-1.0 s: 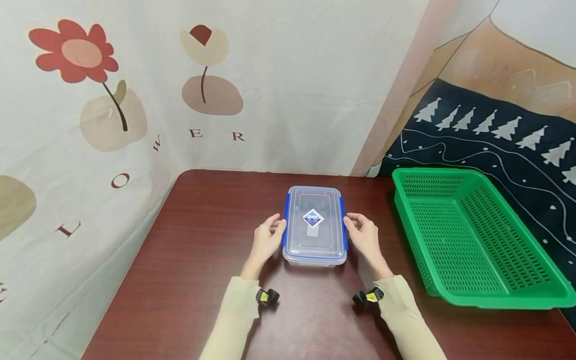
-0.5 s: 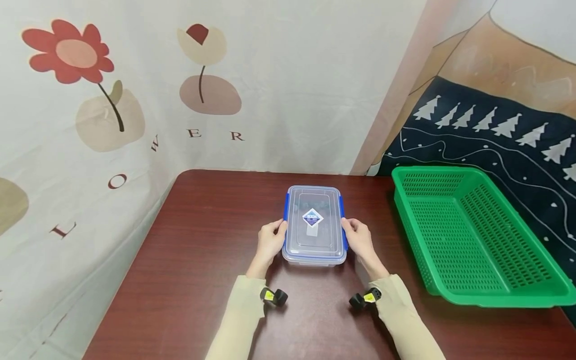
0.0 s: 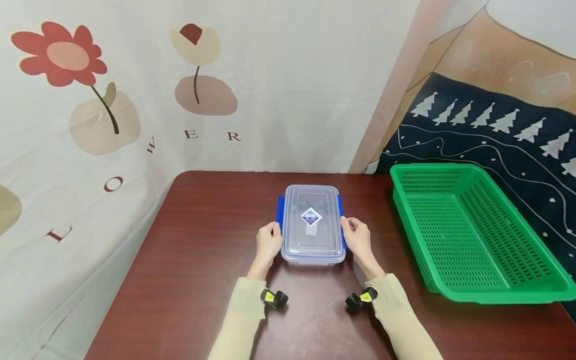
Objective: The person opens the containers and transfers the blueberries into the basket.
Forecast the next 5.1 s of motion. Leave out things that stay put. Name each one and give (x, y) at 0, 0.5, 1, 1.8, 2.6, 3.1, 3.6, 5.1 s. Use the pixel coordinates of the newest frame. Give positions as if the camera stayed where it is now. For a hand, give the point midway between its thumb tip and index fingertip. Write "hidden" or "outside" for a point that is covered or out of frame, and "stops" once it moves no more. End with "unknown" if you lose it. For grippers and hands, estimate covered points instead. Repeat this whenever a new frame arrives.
clear plastic lid with diamond label: (312, 222) (312, 222) (312, 222) (314, 221) (266, 215) (227, 234) (231, 244) (231, 244)
left hand: (272, 230) (274, 229) (273, 226) (278, 220) (227, 214) (189, 234) (196, 244) (256, 221)
right hand: (334, 221) (335, 221) (336, 227) (334, 218) (285, 216) (244, 244) (245, 255) (286, 203)

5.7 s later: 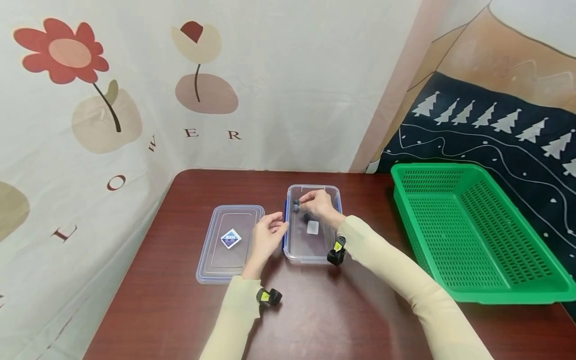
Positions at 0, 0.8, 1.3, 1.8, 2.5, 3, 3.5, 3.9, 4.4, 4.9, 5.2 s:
blueberry: (307, 217) (306, 219) (305, 221) (312, 203) (373, 172) (413, 172) (424, 183) hidden hidden hidden hidden
right hand: (292, 205) (296, 214) (295, 220) (307, 200) (367, 173) (404, 169) (413, 181) (417, 186) (412, 172) (382, 164) (360, 167)

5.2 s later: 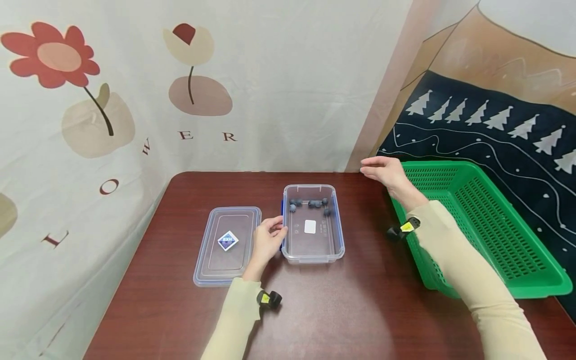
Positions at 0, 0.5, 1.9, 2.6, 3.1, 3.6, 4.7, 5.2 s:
blueberry: (292, 208) (292, 208) (292, 208) (292, 210) (292, 206) (309, 185) (398, 167) (424, 180)
right hand: (355, 166) (319, 181) (284, 205) (281, 211) (283, 207) (301, 186) (389, 167) (415, 177)

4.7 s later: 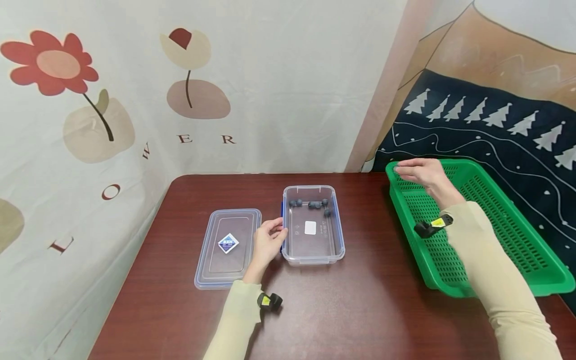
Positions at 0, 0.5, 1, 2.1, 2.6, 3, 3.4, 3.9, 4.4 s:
blueberry: (396, 167) (423, 179) (415, 198) stops
right hand: (388, 167) (414, 176) unknown

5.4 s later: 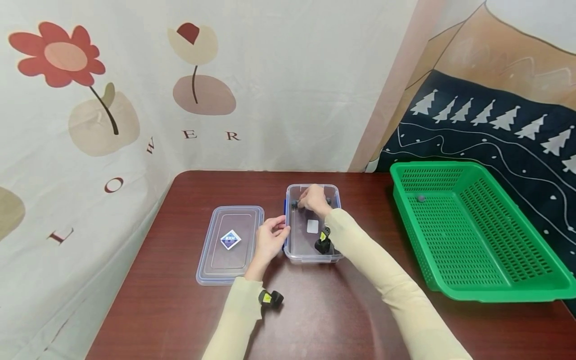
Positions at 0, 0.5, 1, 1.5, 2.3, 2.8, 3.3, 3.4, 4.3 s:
blueberry: (301, 203) (311, 186) (341, 173) (383, 171) (444, 183) (435, 194) (428, 204) stops
right hand: (292, 204) (304, 188) (335, 174) (377, 170) (435, 182) unknown

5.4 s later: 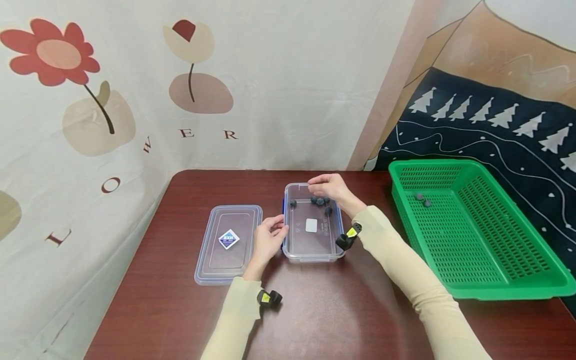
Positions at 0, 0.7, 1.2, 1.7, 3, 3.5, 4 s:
blueberry: (293, 204) (293, 204) (293, 204) (292, 205) (312, 185) (338, 173) (380, 173)
right hand: (301, 185) (289, 195) (285, 202) (283, 207) (305, 186) (332, 175) (373, 173)

